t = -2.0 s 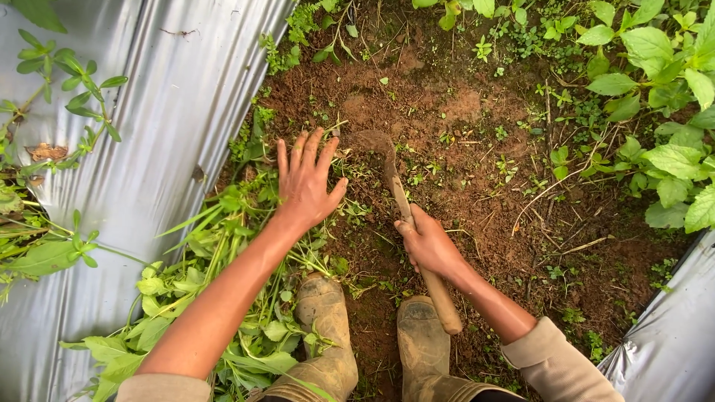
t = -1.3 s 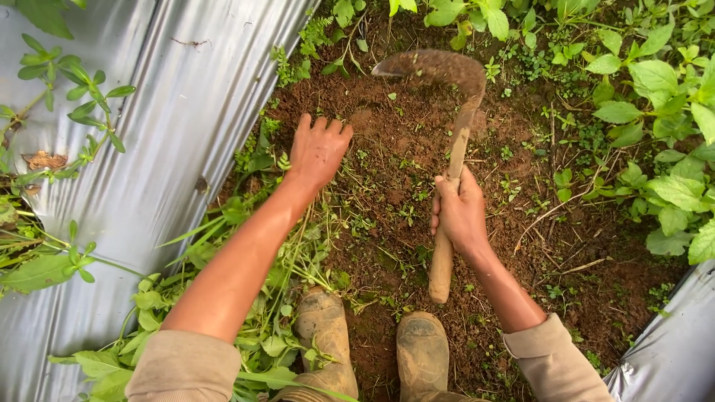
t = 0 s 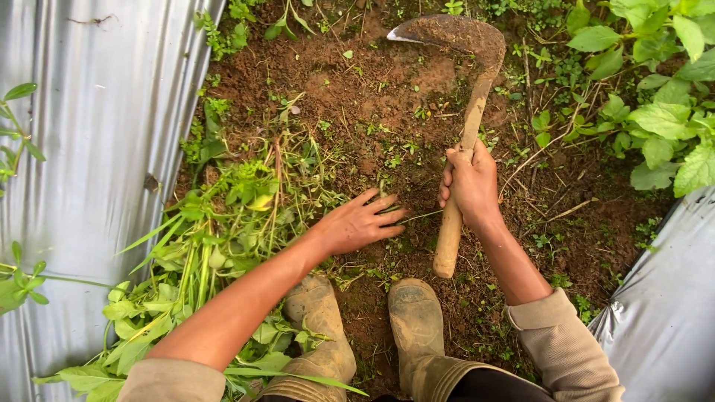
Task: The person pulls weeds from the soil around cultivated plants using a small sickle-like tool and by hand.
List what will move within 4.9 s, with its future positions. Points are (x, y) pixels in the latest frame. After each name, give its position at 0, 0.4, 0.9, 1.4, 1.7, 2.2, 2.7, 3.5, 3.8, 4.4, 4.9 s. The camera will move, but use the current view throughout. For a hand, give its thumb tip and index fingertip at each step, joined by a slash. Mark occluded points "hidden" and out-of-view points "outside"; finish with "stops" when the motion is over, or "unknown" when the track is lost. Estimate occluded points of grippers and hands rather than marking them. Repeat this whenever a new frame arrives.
sickle with wooden handle: (475, 112) (503, 108) (408, 181) (599, 104) (603, 71) (596, 84) (603, 210) (705, 196) (665, 200) (602, 198) (645, 239)
leafy green weed clump: (659, 78) (659, 78) (659, 78) (659, 78) (659, 78) outside outside outside (663, 0) (647, 0) outside
bunch of cut weeds: (240, 223) (242, 229) (265, 233) (265, 233) hidden hidden hidden hidden hidden hidden hidden
left hand: (366, 230)/(397, 230) (285, 142)/(287, 139) (307, 128)/(297, 104) (567, 148)/(561, 118) outside/(701, 142) outside (653, 104)/(708, 101) (627, 98)/(621, 90) (625, 98)/(620, 93) (604, 100)/(597, 95) (633, 117)/(693, 104)
right hand: (452, 150)/(456, 153) (471, 145)/(468, 147) (405, 204)/(398, 203) (571, 135)/(569, 141) (586, 135)/(585, 136) (583, 138)/(582, 129) (586, 248)/(577, 236) (654, 197)/(641, 195) (620, 201)/(607, 197) (564, 207)/(557, 205) (598, 230)/(593, 224)

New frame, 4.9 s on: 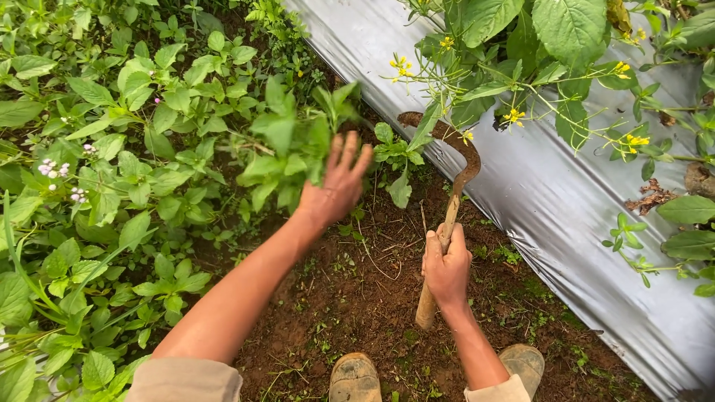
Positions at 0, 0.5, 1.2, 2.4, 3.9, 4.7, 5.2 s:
sickle with wooden handle: (452, 208) (461, 211) (459, 219) (428, 204) (409, 193) (445, 224) (417, 238)
leafy green weed clump: (293, 143) (304, 139) (292, 146) (285, 158) (285, 176) (260, 165) (276, 185)
left hand: (359, 186)/(366, 151) (381, 172)/(384, 159) (373, 175)/(371, 170) (357, 170)/(340, 147) (345, 190)/(341, 187) (331, 200)/(317, 179) (339, 209)/(333, 198)
right hand: (433, 236)/(428, 236) (444, 240)/(439, 245) (442, 244)/(437, 247) (420, 232)/(414, 233) (397, 214)/(391, 217) (431, 250)/(423, 253) (404, 258)/(398, 261)

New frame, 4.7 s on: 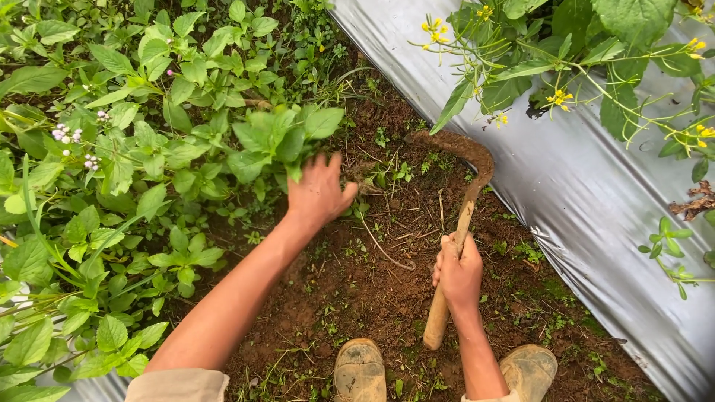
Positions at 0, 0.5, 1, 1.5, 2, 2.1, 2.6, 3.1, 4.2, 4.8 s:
sickle with wooden handle: (466, 214) (435, 228) (442, 224) (451, 223) (426, 225) (434, 221) (445, 217) (440, 221) (421, 236) (425, 235)
leafy green weed clump: (279, 143) (292, 164) (293, 164) (295, 164) (295, 168) (294, 170) (292, 172) (291, 176) (296, 185) (298, 180)
left hand: (348, 182)/(336, 159) (356, 192)/(351, 181) (373, 188)/(354, 207) (371, 186)/(358, 197) (364, 182)/(343, 165) (361, 181)/(347, 170) (358, 177)/(354, 171) (355, 178)/(356, 177) (368, 190)/(363, 208) (369, 200)/(362, 206)
right hand: (450, 241)/(441, 243) (420, 247)/(414, 250) (423, 242)/(414, 251) (425, 237)/(416, 244) (410, 249)/(409, 250) (420, 244)/(418, 243) (422, 244)/(421, 244) (417, 249)/(416, 250) (405, 261)/(407, 261) (412, 266)/(412, 252)

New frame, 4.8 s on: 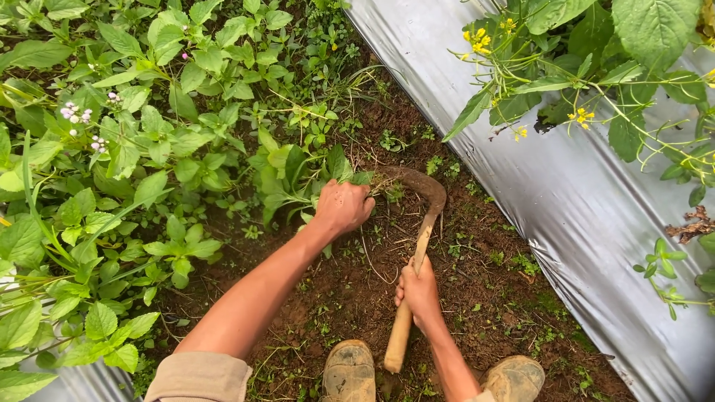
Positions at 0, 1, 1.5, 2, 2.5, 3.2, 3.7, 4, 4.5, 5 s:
sickle with wooden handle: (423, 240) (431, 247) (446, 221) (435, 216) (441, 189) (420, 188) (425, 190) (409, 213) (410, 220) (420, 219)
leafy green weed clump: (299, 176) (297, 183) (273, 216) (256, 230) (256, 230) (256, 230) (256, 230) (256, 230) (256, 230) (258, 239)
left hand: (370, 201)/(362, 207) (361, 207)/(355, 223) (335, 234)/(335, 242) (341, 254)/(331, 227) (325, 174)/(323, 164) (327, 183)/(327, 185) (327, 190)/(330, 195) (321, 203)/(324, 209) (326, 223)/(326, 230) (324, 247)/(324, 249)
right hand: (409, 270)/(409, 256) (412, 275)/(411, 270) (429, 252)/(429, 247) (422, 242)/(421, 241) (414, 213)/(411, 209) (402, 213)/(397, 212) (399, 218)/(394, 216) (399, 236)/(394, 240) (405, 246)/(399, 249) (410, 243)/(405, 245)

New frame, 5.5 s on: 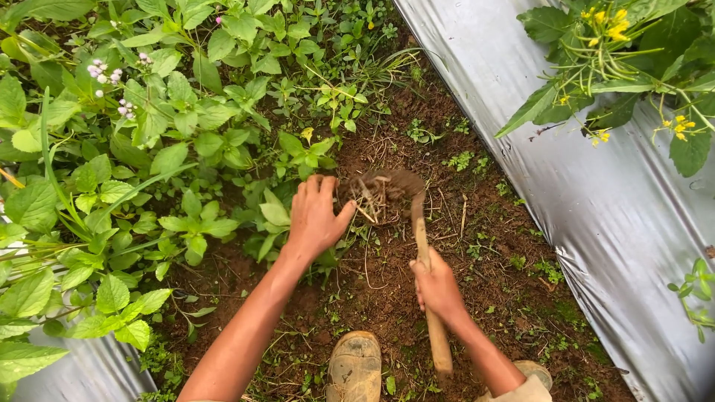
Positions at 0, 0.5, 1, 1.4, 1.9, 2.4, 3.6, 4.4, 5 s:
sickle with wooden handle: (421, 240) (409, 253) (410, 253) (467, 221) (453, 221) (453, 223) (446, 196) (397, 194) (373, 196)
left hand: (348, 203)/(335, 187) (379, 214)/(364, 182) (393, 219)/(377, 183) (375, 237)/(374, 219) (336, 222)/(330, 202) (349, 216)/(334, 185) (317, 165)/(295, 138) (298, 183)/(297, 183) (307, 196)/(305, 197)
right hand: (416, 262)/(410, 260) (410, 277)/(404, 276) (404, 280)/(400, 280) (443, 243)/(440, 240) (429, 248)/(426, 249) (428, 250)/(422, 250) (421, 221)/(416, 220) (375, 217)/(372, 219) (361, 221)/(357, 223)

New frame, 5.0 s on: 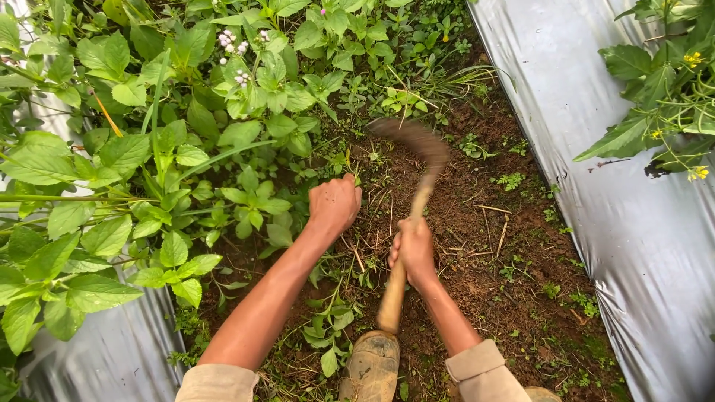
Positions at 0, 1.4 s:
sickle with wooden handle: (420, 201) (441, 197)
left hand: (354, 191)/(350, 192) (340, 200)/(334, 190)
right hand: (405, 223)/(400, 224) (430, 227)/(423, 230)

